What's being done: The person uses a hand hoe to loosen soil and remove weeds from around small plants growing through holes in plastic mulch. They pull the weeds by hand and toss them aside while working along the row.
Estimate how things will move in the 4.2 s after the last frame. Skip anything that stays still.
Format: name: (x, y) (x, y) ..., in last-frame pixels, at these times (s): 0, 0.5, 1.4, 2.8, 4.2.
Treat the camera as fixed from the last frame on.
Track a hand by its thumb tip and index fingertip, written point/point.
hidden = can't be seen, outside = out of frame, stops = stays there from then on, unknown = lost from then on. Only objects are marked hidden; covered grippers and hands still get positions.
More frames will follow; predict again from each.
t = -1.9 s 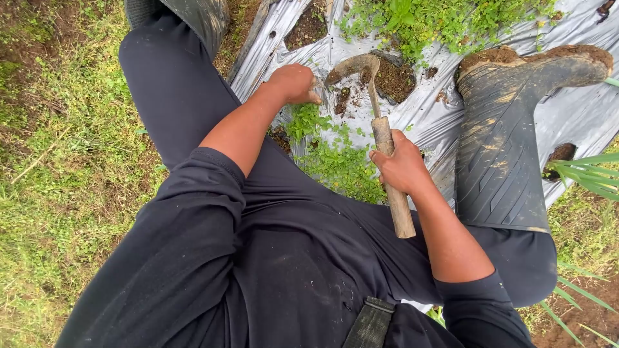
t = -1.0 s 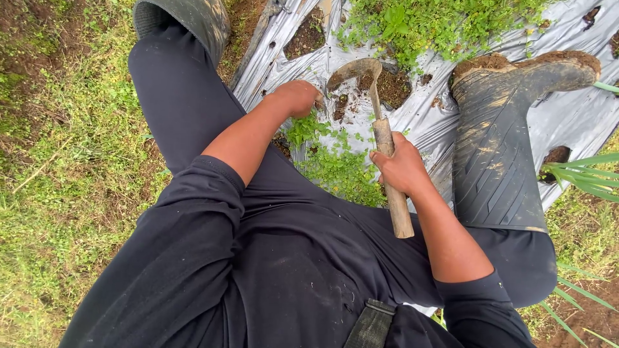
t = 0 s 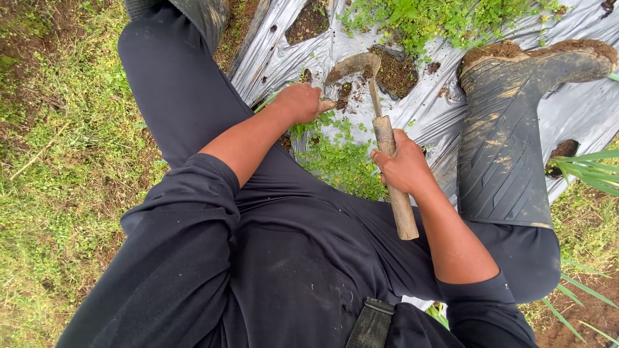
hand hoe with curved blade and wooden handle: (385, 133) (388, 129) (371, 145) (385, 127) (362, 154)
left hand: (332, 103)/(316, 92) (333, 108)/(310, 90) (299, 104)/(297, 105) (299, 104)/(294, 105) (293, 100)/(291, 104)
right hand: (374, 155)/(385, 146) (378, 149)/(392, 132) (366, 163)/(380, 146) (374, 146)/(387, 132) (360, 171)/(364, 162)

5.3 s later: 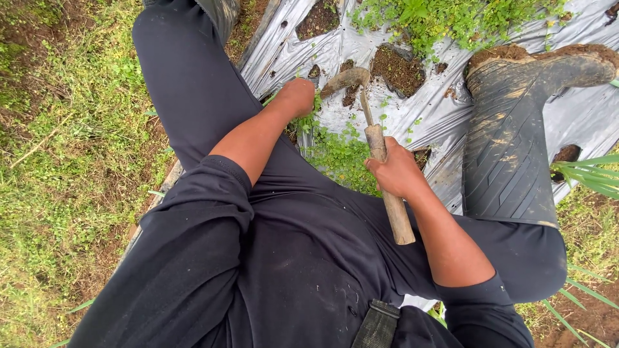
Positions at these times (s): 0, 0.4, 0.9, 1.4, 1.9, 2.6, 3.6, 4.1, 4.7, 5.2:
hand hoe with curved blade and wooden handle: (377, 143) (370, 147) (381, 137) (380, 137) (371, 143) (366, 151) (381, 139) (383, 138) (360, 149) (354, 144)
handful of small green weeds: (305, 121) (303, 120) (302, 114) (306, 128) (308, 124) (307, 124) (304, 120) (304, 125) (294, 132) (290, 132)
left hand: (309, 102)/(305, 103) (304, 99)/(301, 98) (291, 88)/(296, 85) (311, 113)/(315, 91) (304, 104)/(304, 106) (309, 108)/(302, 109) (308, 102)/(308, 92) (323, 102)/(312, 103) (296, 119)/(292, 117) (292, 114)/(289, 120)
right hand: (370, 162)/(378, 151) (365, 166)/(373, 157) (372, 157)/(382, 143) (370, 156)/(379, 146) (364, 162)/(378, 146) (357, 168)/(374, 149) (372, 158)/(383, 142) (374, 157)/(386, 143) (356, 167)/(371, 151) (346, 167)/(366, 147)

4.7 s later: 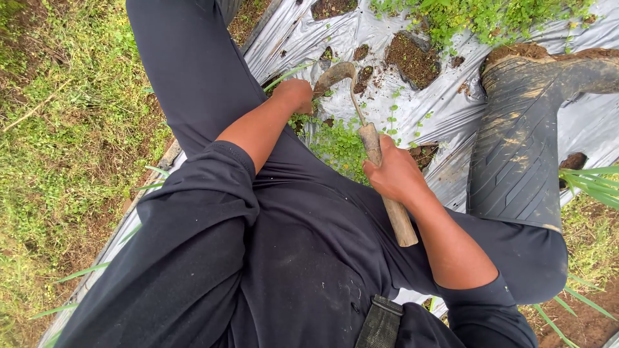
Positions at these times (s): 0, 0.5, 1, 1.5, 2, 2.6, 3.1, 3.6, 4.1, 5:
hand hoe with curved blade and wooden handle: (371, 142) (366, 136) (359, 148) (358, 147) (365, 140) (356, 150) (359, 152) (361, 146) (370, 135) (382, 129)
left hand: (306, 105)/(301, 104) (301, 100)/(298, 106) (300, 99)/(297, 105) (301, 99)/(298, 105) (301, 100)/(298, 105) (302, 97)/(297, 102) (302, 98)/(298, 102) (302, 98)/(299, 100) (305, 102)/(300, 100) (309, 87)/(317, 94)
right hand: (367, 161)/(382, 146) (356, 159)/(377, 141) (354, 167)/(368, 153) (356, 165)/(370, 146) (357, 161)/(376, 143) (351, 168)/(364, 149) (356, 167)/(370, 147) (355, 164)/(372, 144) (362, 155)/(376, 138) (369, 152)/(388, 130)

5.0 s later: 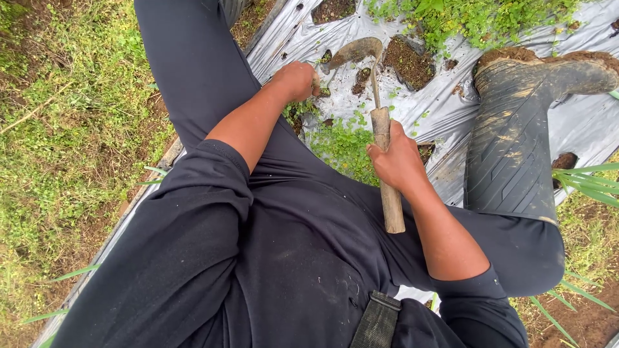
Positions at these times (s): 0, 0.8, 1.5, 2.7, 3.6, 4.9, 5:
hand hoe with curved blade and wooden handle: (382, 126) (381, 128) (363, 145) (368, 141) (383, 131) (420, 113) (420, 111)
handful of small green weeds: (301, 109) (296, 118) (299, 119) (294, 114) (303, 123) (329, 34) (337, 24)
left hand: (308, 86)/(316, 94) (309, 102)/(304, 102) (307, 101)/(306, 102) (307, 95)/(302, 94) (317, 111)/(312, 105) (340, 7)/(341, 5) outside
right hand: (370, 148)/(387, 127) (367, 149)/(386, 129) (355, 163)/(368, 147) (359, 161)/(374, 143) (373, 151)/(384, 139) (401, 133)/(414, 114) (401, 132)/(412, 112)

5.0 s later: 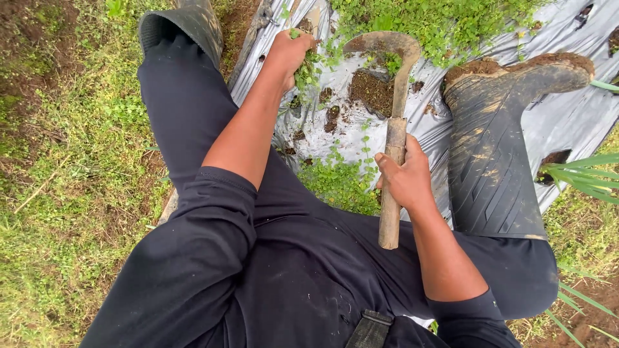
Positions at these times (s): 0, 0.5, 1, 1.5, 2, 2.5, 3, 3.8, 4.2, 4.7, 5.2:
hand hoe with curved blade and wooden handle: (396, 135) (396, 127) (371, 102) (361, 97) (370, 100) (397, 104) (440, 121) (463, 136) (469, 138) (464, 143) (434, 145)
handful of small green weeds: (307, 68) (322, 33) outside outside hidden hidden hidden hidden hidden hidden hidden
left hand: (311, 43)/(309, 42) (314, 1)/(300, 8) outside outside outside outside (333, 21)/(335, 18) (359, 36)/(367, 23) (410, 69)/(412, 61) (402, 80)/(404, 76) (392, 75)/(390, 71)
right hand: (380, 158)/(389, 136) (381, 142)/(390, 123) (353, 119)/(367, 97) (345, 114)/(359, 94) (353, 117)/(368, 95) (379, 120)/(392, 101) (420, 133)/(431, 121) (443, 143)/(453, 136) (452, 144)/(457, 141) (445, 150)/(451, 145) (421, 151)/(423, 151)

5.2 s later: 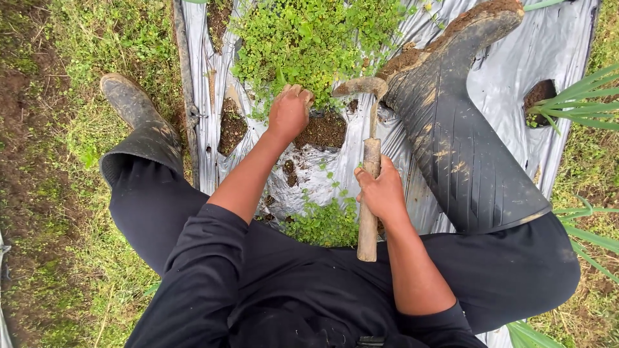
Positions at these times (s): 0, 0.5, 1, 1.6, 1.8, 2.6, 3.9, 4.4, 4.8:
hand hoe with curved blade and wooden handle: (371, 158) (388, 146) (370, 155) (368, 156) (367, 158) (368, 158) (357, 163) (371, 156) (370, 158)
left hand: (309, 102)/(308, 98) (341, 101)/(347, 102) (325, 96)/(322, 97) (324, 104)/(325, 92) (329, 100)/(327, 89) (318, 97)/(314, 91) (310, 100)/(313, 96) (314, 94)/(316, 92) (311, 93)/(313, 86)
right hand: (359, 171)/(365, 166) (371, 163)/(380, 153) (358, 172)/(372, 156) (358, 172)/(368, 158) (356, 173)/(365, 161) (355, 172)/(364, 160) (346, 175)/(349, 165) (357, 169)/(360, 160) (355, 171)/(359, 161)

